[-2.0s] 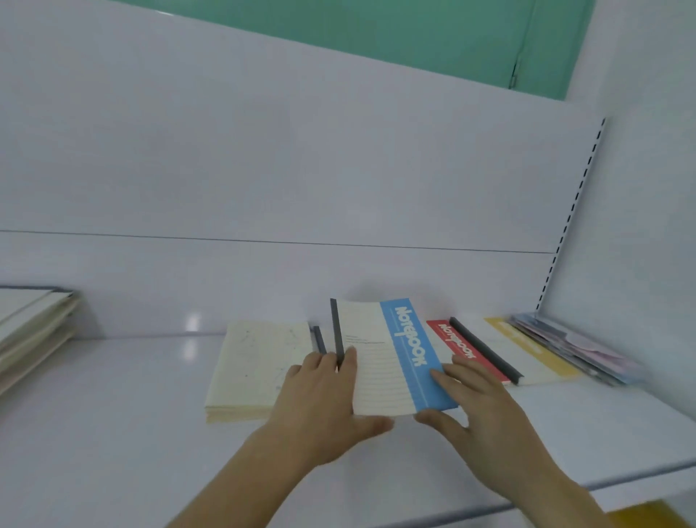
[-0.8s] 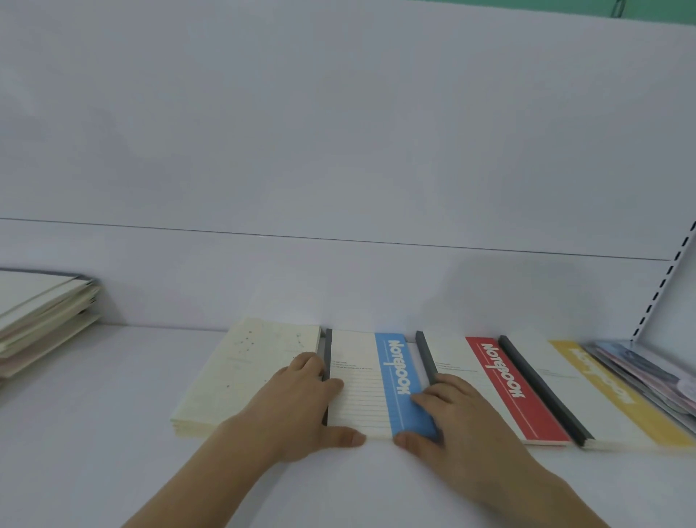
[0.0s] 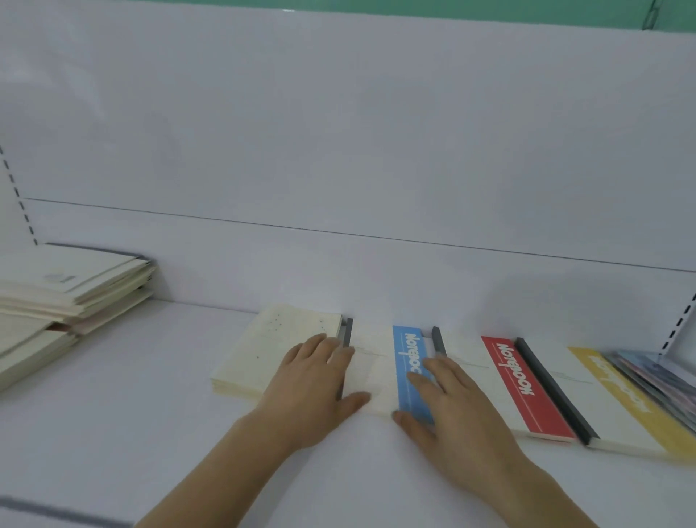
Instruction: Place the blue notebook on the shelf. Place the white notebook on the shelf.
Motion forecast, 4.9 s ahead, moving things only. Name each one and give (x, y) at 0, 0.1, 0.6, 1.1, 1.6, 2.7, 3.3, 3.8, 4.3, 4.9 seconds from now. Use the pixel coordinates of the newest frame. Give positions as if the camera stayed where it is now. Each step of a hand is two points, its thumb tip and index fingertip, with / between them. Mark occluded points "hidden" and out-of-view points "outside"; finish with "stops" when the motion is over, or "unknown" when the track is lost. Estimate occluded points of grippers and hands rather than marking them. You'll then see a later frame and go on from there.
white patterned notebook: (16, 332) (16, 332) (16, 332) (16, 332) (43, 338) outside hidden hidden hidden hidden
white patterned notebook: hidden hidden hidden hidden hidden outside outside outside (185, 333) (215, 331)
left hand: (370, 391)/(354, 344) (354, 386)/(338, 343) (65, 405)/(78, 374) outside outside outside outside outside (244, 324)/(240, 315) (267, 358)/(254, 347)
right hand: (394, 406)/(406, 360) (379, 407)/(389, 357) (53, 446)/(141, 357) outside outside outside outside (50, 422)/(115, 360) (289, 360)/(322, 318) (278, 367)/(326, 343)

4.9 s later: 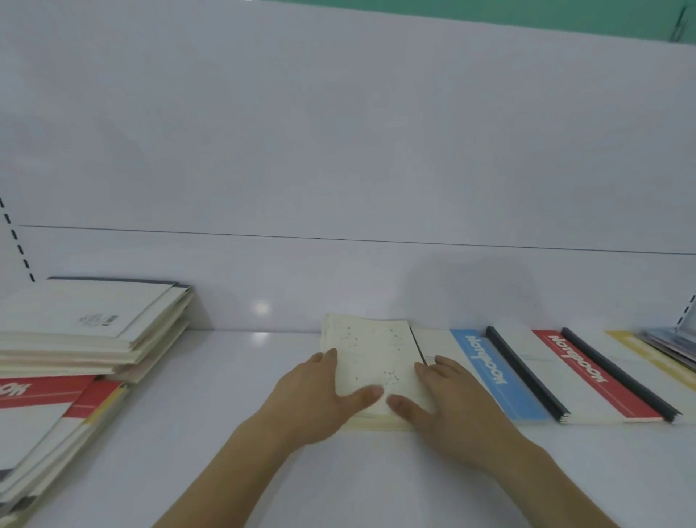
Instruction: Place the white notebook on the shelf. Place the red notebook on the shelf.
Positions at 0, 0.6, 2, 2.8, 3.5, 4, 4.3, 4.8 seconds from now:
red-striped notebook: (33, 419) (33, 419) (88, 403) (32, 354) outside hidden hidden hidden
red-striped notebook: hidden hidden hidden outside outside outside outside (275, 515)
left hand: (379, 382)/(343, 370) (368, 415)/(342, 356) outside outside outside outside outside (188, 520)/(174, 411)
right hand: (391, 390)/(415, 356) (378, 420)/(404, 383) outside outside outside outside outside outside

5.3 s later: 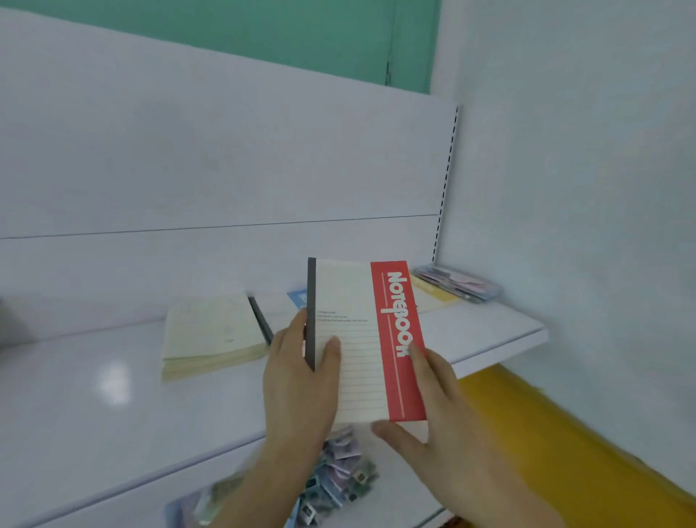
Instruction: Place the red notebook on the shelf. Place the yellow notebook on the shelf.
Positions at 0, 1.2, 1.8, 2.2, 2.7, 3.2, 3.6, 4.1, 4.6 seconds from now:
red-striped notebook: (364, 340) (364, 301) (361, 304) (362, 303) (354, 297) stops
left hand: (332, 334)/(317, 299) (375, 315)/(351, 306) (369, 319)/(348, 306) (372, 315)/(349, 298) (328, 317)/(294, 312) (12, 489)/outside outside outside outside
right hand: (370, 414)/(412, 329) (393, 312)/(383, 292) (386, 311)/(381, 303) (393, 307)/(383, 291) (349, 326)/(334, 291) (67, 493)/(69, 409) outside outside outside

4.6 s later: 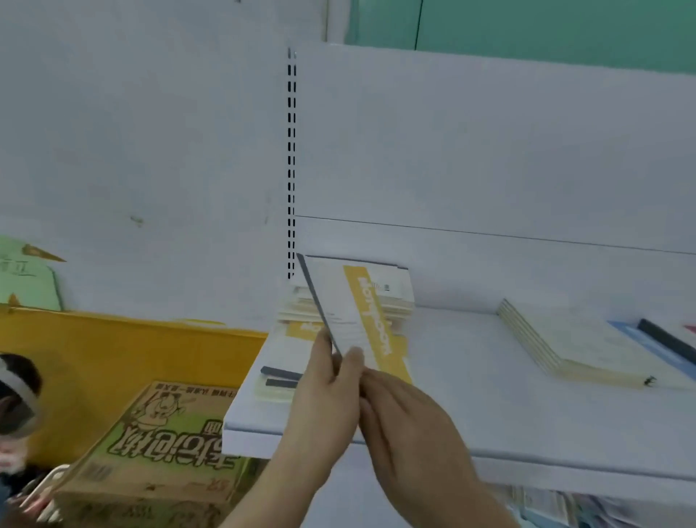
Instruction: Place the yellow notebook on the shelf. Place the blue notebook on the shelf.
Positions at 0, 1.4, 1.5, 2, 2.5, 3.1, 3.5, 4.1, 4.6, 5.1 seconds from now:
yellow-striped notebooks: (353, 318) (367, 325) (379, 326) (557, 379) outside outside outside outside outside outside
left hand: (354, 337)/(359, 327) (329, 334)/(311, 292) (354, 344)/(321, 294) (536, 381)/(533, 325) outside outside outside outside outside outside
right hand: (362, 396)/(346, 374) (341, 408)/(350, 365) (355, 419)/(359, 370) (616, 456)/(669, 394) outside outside outside outside outside outside

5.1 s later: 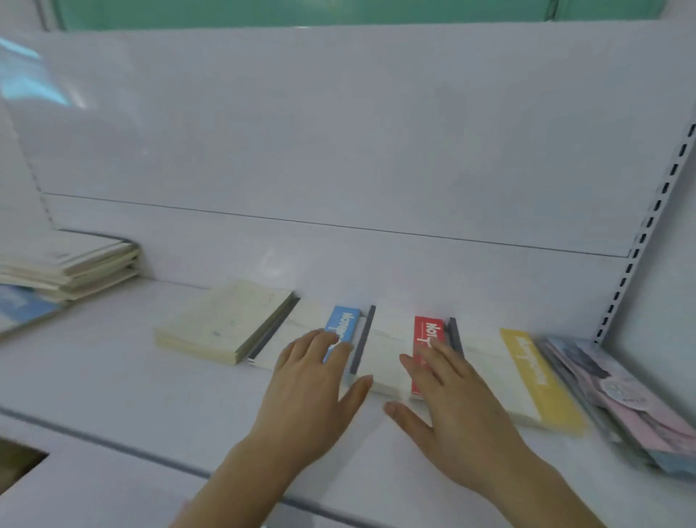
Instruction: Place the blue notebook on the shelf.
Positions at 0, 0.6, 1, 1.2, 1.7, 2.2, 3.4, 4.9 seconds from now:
blue-striped notebooks: (20, 307) (20, 307) (20, 307) (20, 307) (33, 311) (5, 280) outside (304, 346)
left hand: (370, 375)/(350, 354) outside outside outside outside outside outside (220, 396)/(255, 322)
right hand: (387, 396)/(398, 342) outside/(9, 373) outside outside outside outside outside (238, 396)/(301, 342)

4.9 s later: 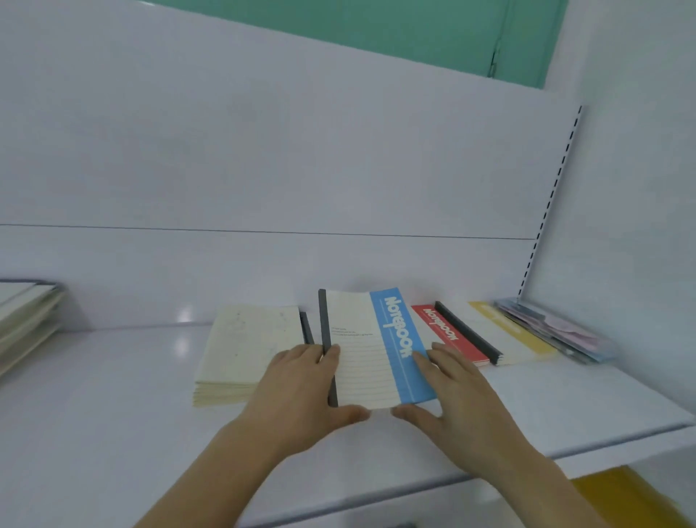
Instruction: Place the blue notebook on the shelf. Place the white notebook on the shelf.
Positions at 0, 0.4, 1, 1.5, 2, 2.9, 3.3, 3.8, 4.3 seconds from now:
blue-striped notebooks: (373, 348) (356, 345) (354, 343) (352, 343) (347, 339) stops
left hand: (373, 409)/(341, 336) (359, 379)/(324, 359) (355, 376)/(321, 345) (356, 376)/(319, 350) (337, 360)/(311, 345) outside outside outside outside
right hand: (392, 401)/(411, 340) (382, 369)/(381, 339) (378, 370)/(374, 334) (381, 367)/(374, 332) (366, 372)/(357, 331) outside outside outside outside

